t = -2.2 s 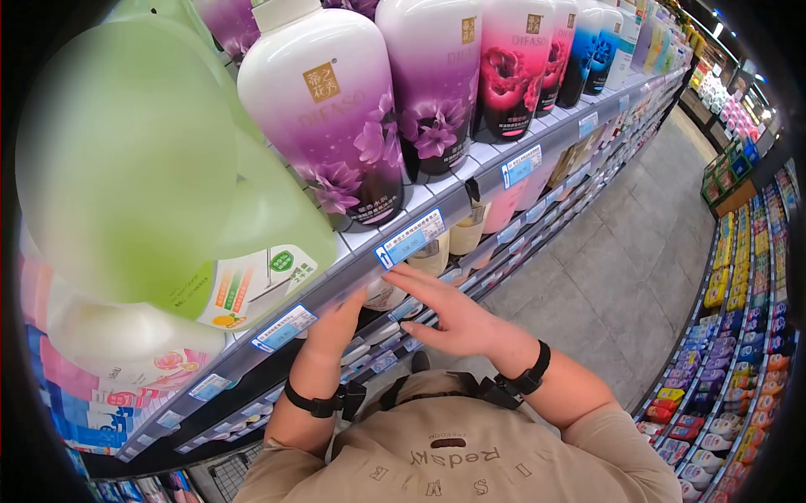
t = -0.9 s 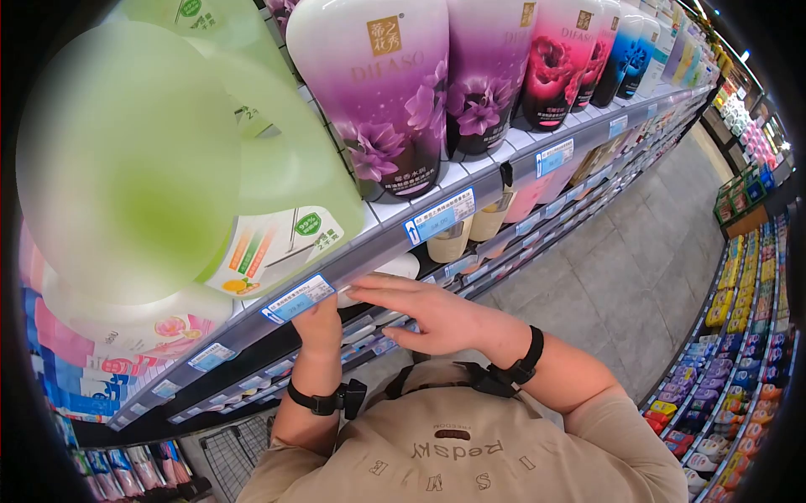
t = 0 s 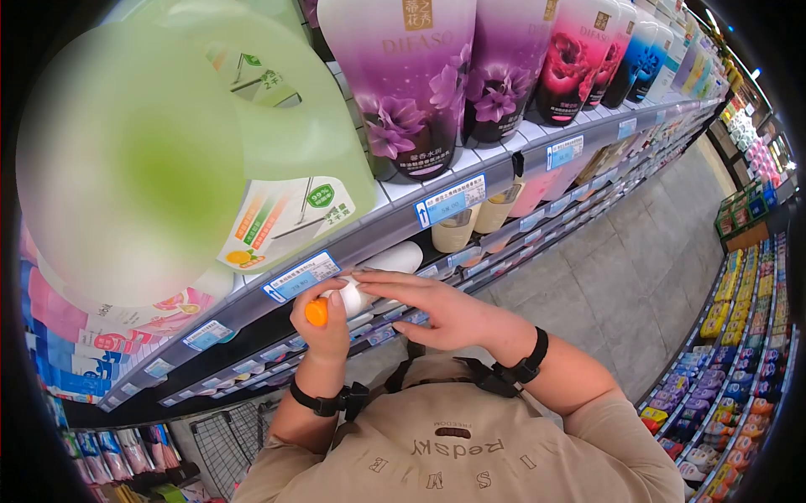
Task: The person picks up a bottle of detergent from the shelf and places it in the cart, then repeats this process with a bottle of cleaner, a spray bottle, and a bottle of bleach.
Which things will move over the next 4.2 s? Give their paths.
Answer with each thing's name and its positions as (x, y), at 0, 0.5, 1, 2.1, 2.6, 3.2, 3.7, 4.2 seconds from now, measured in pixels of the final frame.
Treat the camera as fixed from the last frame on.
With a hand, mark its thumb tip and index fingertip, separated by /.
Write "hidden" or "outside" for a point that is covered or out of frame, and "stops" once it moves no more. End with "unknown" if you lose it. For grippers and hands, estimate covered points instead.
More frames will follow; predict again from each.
white cleaner bottle with orange cap: (373, 275) (400, 288) (428, 276) (442, 348) (429, 421) (345, 480) outside outside
left hand: (334, 292)/(338, 284) (399, 300)/(398, 293) (433, 272)/(435, 264) (463, 340)/(459, 343) (405, 404)/(417, 402) (283, 487)/(289, 481) outside outside
right hand: (404, 326)/(363, 287) (432, 314)/(406, 271) (437, 293)/(426, 245) (449, 385)/(436, 339) (460, 455)/(444, 425) (376, 498)/(363, 479) outside outside

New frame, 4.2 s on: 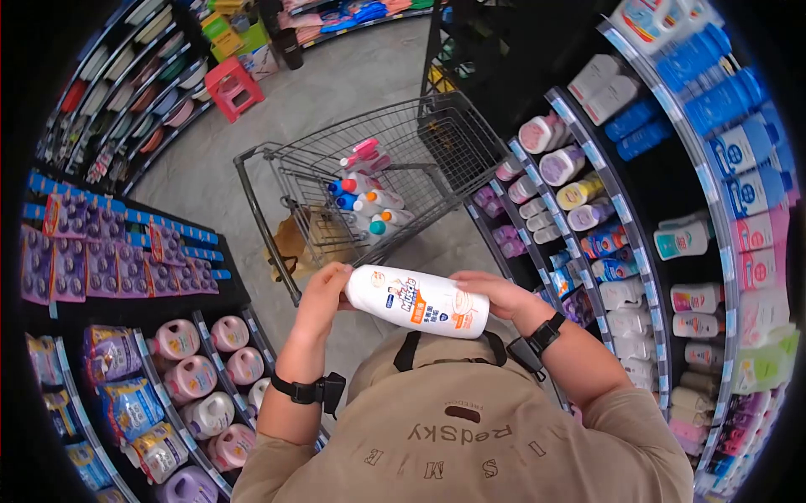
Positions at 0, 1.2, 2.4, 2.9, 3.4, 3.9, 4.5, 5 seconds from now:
white cleaner bottle with orange cap: (416, 301) (393, 183) (377, 179) stops
pink and white spray bottle twin pack: (365, 157) (365, 157) (365, 157) (365, 158) (363, 166) (370, 153) (361, 135) (364, 157)
left hand: (348, 268)/(356, 276) (371, 163)/(367, 181) (376, 175)/(361, 185) (350, 164)/(337, 160) (346, 167)/(345, 159) (353, 155)/(352, 145) (328, 140)/(323, 119) (323, 174)/(316, 149)
right hand: (456, 285)/(442, 287) (410, 153)/(403, 162) (393, 180)/(390, 186) (389, 154)/(387, 144) (385, 158)/(376, 148) (393, 149)/(386, 138) (387, 147)/(382, 128) (409, 152)/(402, 151)

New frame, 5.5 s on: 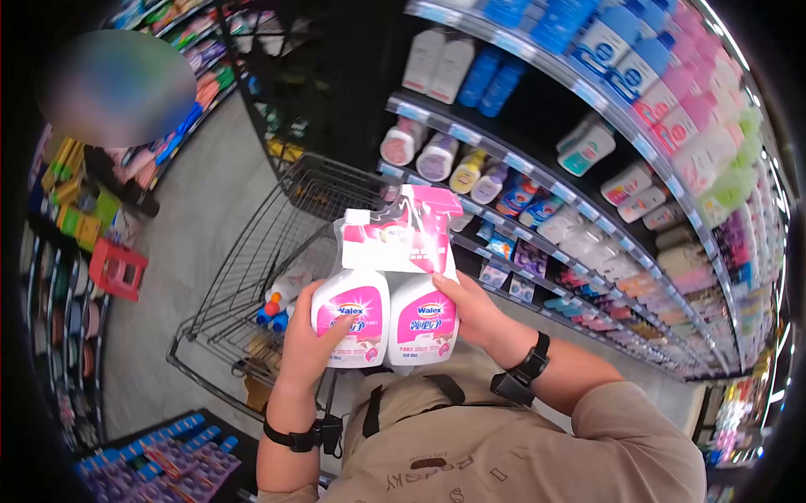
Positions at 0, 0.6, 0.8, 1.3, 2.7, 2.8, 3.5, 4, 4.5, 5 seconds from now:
pink and white spray bottle twin pack: (390, 284) (552, 279) (579, 277) (590, 254) hidden hidden hidden (547, 138) (547, 131) (547, 131)
left hand: (349, 319)/(328, 284) (532, 301)/(510, 269) (559, 298)/(547, 262) (565, 267)/(563, 239) (488, 138)/(491, 128) (492, 137)/(493, 129) (516, 133)/(511, 125) (524, 133)/(515, 117) (516, 167)/(511, 140) (513, 232)/(512, 212)
right hand: (434, 276)/(421, 272) (569, 303)/(560, 281) (594, 305)/(586, 281) (603, 270)/(594, 249) (568, 143)/(568, 136) (569, 144)/(569, 138) (574, 166)/(574, 158) (587, 196)/(585, 178) (611, 265)/(608, 252) (594, 285)/(589, 275)

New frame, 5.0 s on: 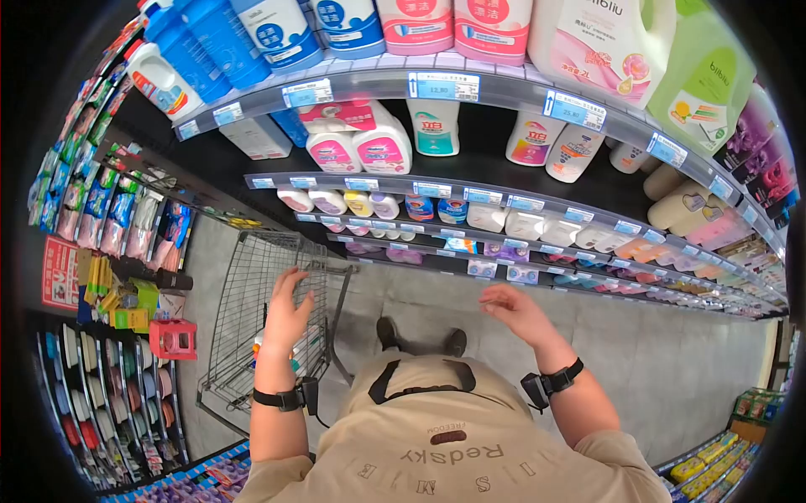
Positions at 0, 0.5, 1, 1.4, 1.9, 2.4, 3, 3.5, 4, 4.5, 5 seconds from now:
white cleaner bottle with orange cap: (270, 334) (270, 334) (270, 334) (270, 334) (270, 334) (270, 334) (270, 334) (270, 334) (273, 331) (271, 329) (238, 336)
left hand: (309, 296)/(306, 275) (264, 351)/(256, 335) (228, 424)/(221, 414) (230, 458)/(224, 451) (248, 477)/(242, 471) (231, 460)/(227, 455) (236, 362)/(236, 357) (257, 345)/(255, 344) (261, 334)/(257, 335) (255, 329)/(253, 329) (219, 340)/(213, 335)
right hand: (488, 310)/(482, 296) (429, 328)/(422, 314) (306, 389)/(299, 378) (262, 414)/(256, 405) (256, 424)/(251, 417) (235, 393)/(231, 390) (250, 336)/(251, 332) (263, 339)/(257, 332) (270, 337)/(257, 329) (267, 336)/(255, 326) (225, 351)/(220, 332)

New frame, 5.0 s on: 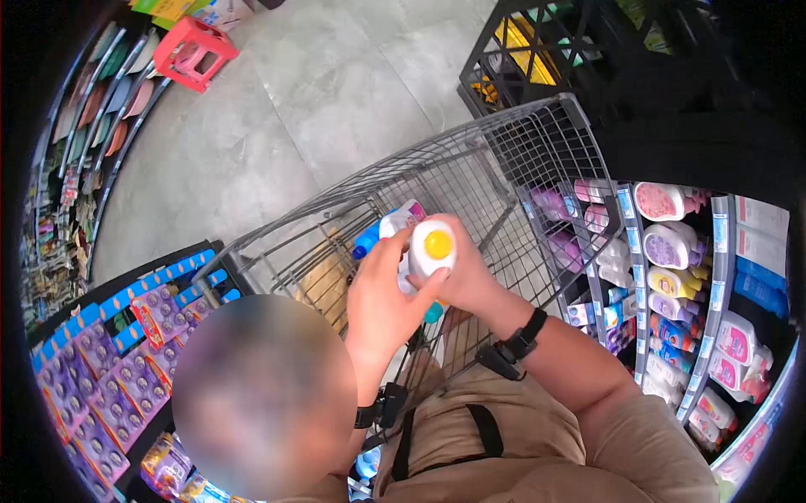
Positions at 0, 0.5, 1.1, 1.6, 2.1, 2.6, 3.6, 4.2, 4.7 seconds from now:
white cleaner bottle with orange cap: (432, 249) (377, 379) (394, 497) (490, 500) (611, 479) (645, 478) (682, 459) stops
left hand: (435, 275)/(410, 233) (382, 439)/(340, 392) outside/(381, 492) outside/(484, 493) (600, 492)/(609, 470) (636, 486)/(646, 468) (682, 454)/(691, 444) stops
right hand: (408, 285)/(421, 229) (348, 424)/(359, 364) outside/(374, 501) outside/(487, 495) (618, 494)/(615, 474) (647, 486)/(649, 473) (692, 457)/(695, 448) (692, 447)/(696, 440) (688, 456)/(691, 448)

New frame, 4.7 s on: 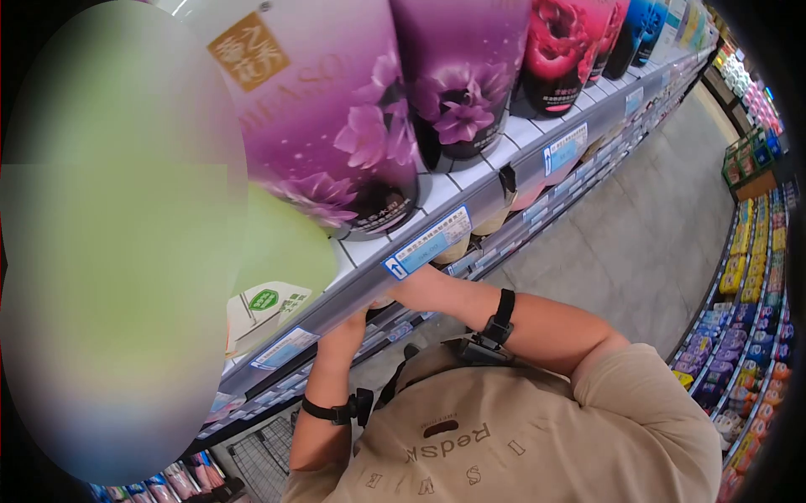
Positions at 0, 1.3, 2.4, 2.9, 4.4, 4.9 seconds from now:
white cleaner bottle with orange cap: (382, 299) (410, 274) (386, 289) (386, 289) hidden hidden
left hand: (375, 300)/(357, 282) (402, 290)/(377, 279) (344, 489)/(336, 481) outside outside outside
right hand: (369, 292)/(360, 276) (500, 303)/(477, 283) (412, 425)/(393, 418) outside outside (268, 493)/(266, 492)

